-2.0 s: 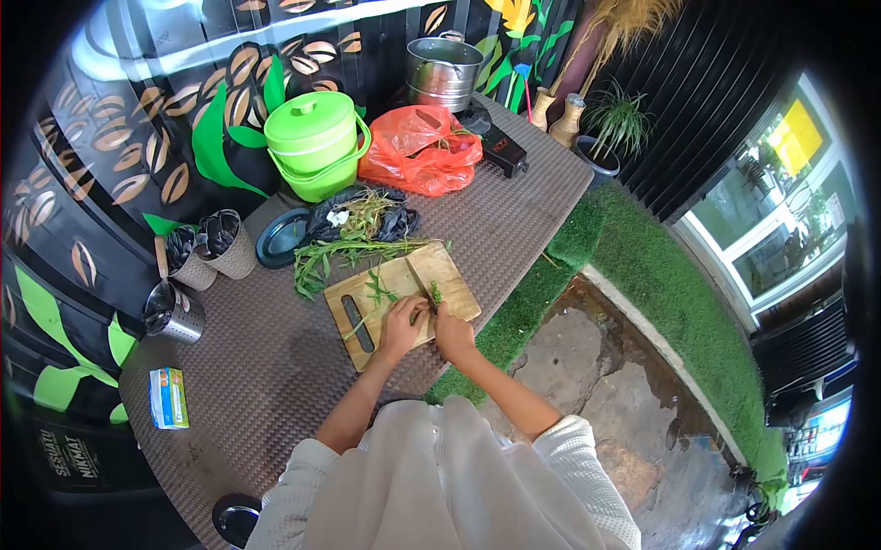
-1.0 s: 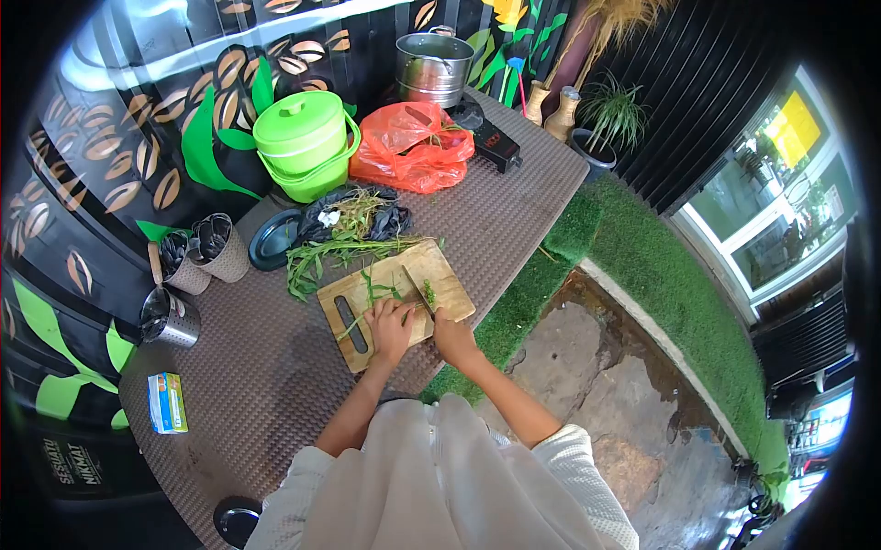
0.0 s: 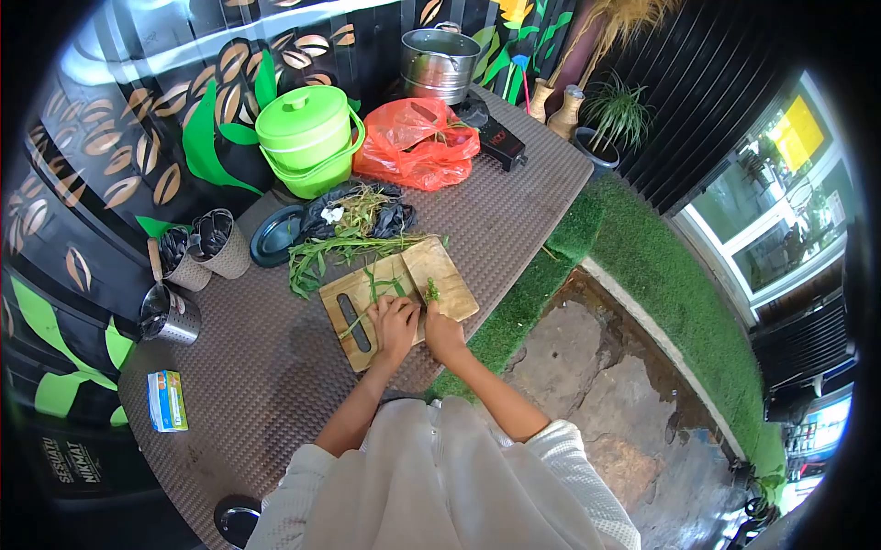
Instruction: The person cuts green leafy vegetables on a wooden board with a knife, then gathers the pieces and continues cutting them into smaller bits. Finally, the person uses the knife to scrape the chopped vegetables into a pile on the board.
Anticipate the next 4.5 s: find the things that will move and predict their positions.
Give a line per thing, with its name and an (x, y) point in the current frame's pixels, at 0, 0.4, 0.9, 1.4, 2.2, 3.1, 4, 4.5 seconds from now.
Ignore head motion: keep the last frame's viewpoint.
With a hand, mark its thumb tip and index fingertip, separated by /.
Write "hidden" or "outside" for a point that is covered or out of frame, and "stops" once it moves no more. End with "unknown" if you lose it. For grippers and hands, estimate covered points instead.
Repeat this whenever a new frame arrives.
kitchen knife with black handle: (416, 285) (437, 281) (427, 288) stops
right hand: (431, 320)/(435, 309) (445, 312)/(454, 306) (440, 323)/(448, 313) (432, 310)/(440, 301) (430, 314)/(438, 306) stops

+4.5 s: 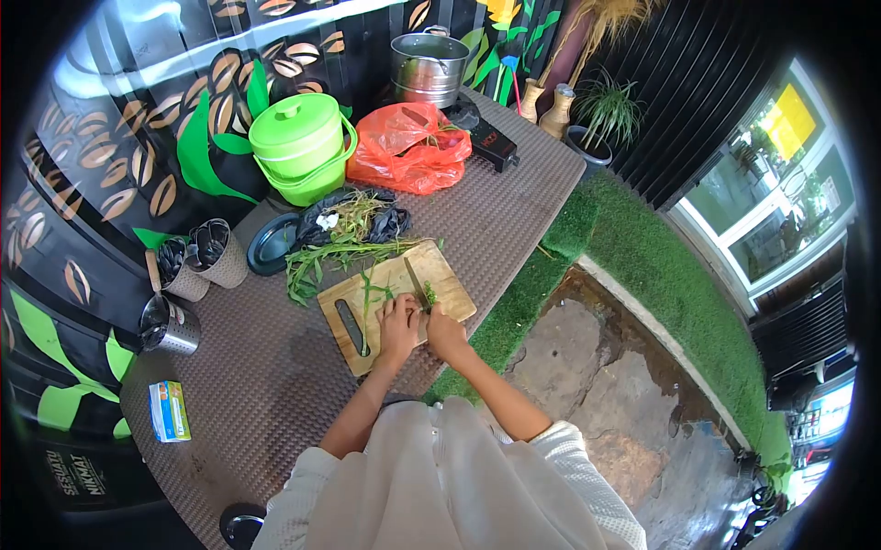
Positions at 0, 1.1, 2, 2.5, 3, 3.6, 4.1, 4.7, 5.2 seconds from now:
kitchen knife with black handle: (418, 287) (416, 295) (419, 312) (425, 299) (425, 296) (421, 296) stops
leafy green sprig: (373, 289) (373, 289) (386, 296) (401, 304) (417, 310) stops
left hand: (417, 308)/(413, 295) (417, 309)/(409, 302) (383, 287)/(382, 278) (406, 298)/(408, 294) (416, 310)/(417, 305) (415, 308)/(415, 305) (416, 308)/(415, 304) (412, 309)/(413, 297) (414, 312)/(414, 294)
right hand: (433, 320)/(438, 311) (428, 333)/(435, 320) (429, 340)/(440, 335) (435, 330)/(447, 325) (447, 328)/(449, 320) (437, 329)/(441, 320) (432, 326)/(438, 313) (430, 330)/(436, 317) (430, 335)/(436, 321)

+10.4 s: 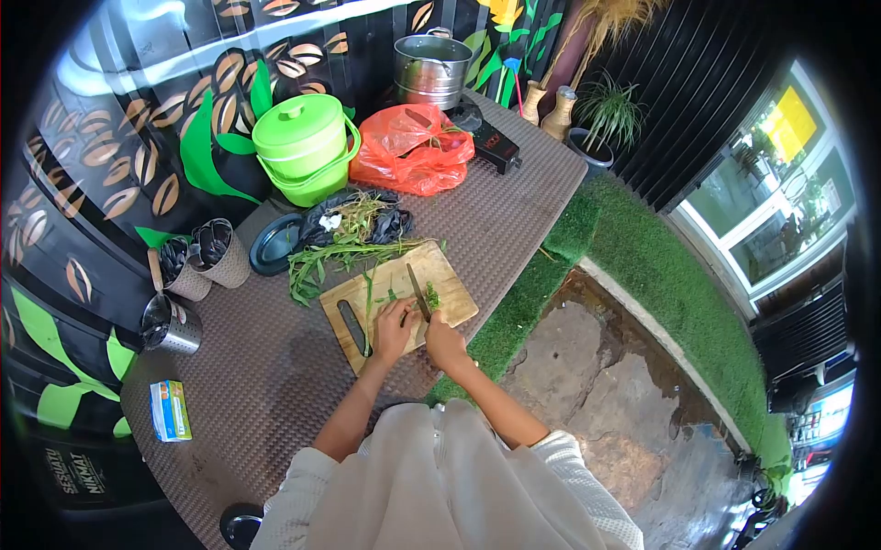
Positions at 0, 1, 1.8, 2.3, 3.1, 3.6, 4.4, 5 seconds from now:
long green stem: (366, 327) (366, 327) (366, 327) (366, 327) (379, 303) (393, 301) (418, 310) (423, 311)
left hand: (414, 311)/(413, 298) (414, 309)/(415, 305) (413, 309)/(413, 307) (414, 311)/(412, 308) (382, 295)/(382, 290) (397, 296)/(395, 291) (412, 310)/(414, 307) (415, 313)/(417, 307)

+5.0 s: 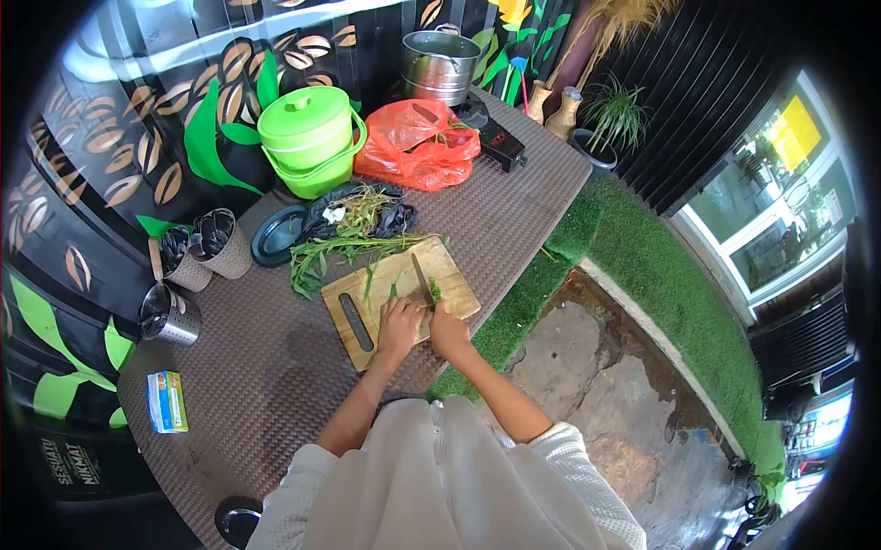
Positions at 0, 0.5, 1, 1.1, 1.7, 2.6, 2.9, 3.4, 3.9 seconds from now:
kitchen knife with black handle: (424, 283) (421, 290) (418, 282) (418, 282) (420, 292) (421, 303) (419, 290) (422, 295) (422, 300)
right hand: (435, 318)/(442, 305) (430, 326)/(439, 310) (428, 322)/(437, 308) (428, 319)/(438, 306) (430, 324)/(441, 317) (429, 337)/(441, 332) (428, 321)/(438, 317) (432, 326)/(442, 321) (431, 335)/(441, 325)

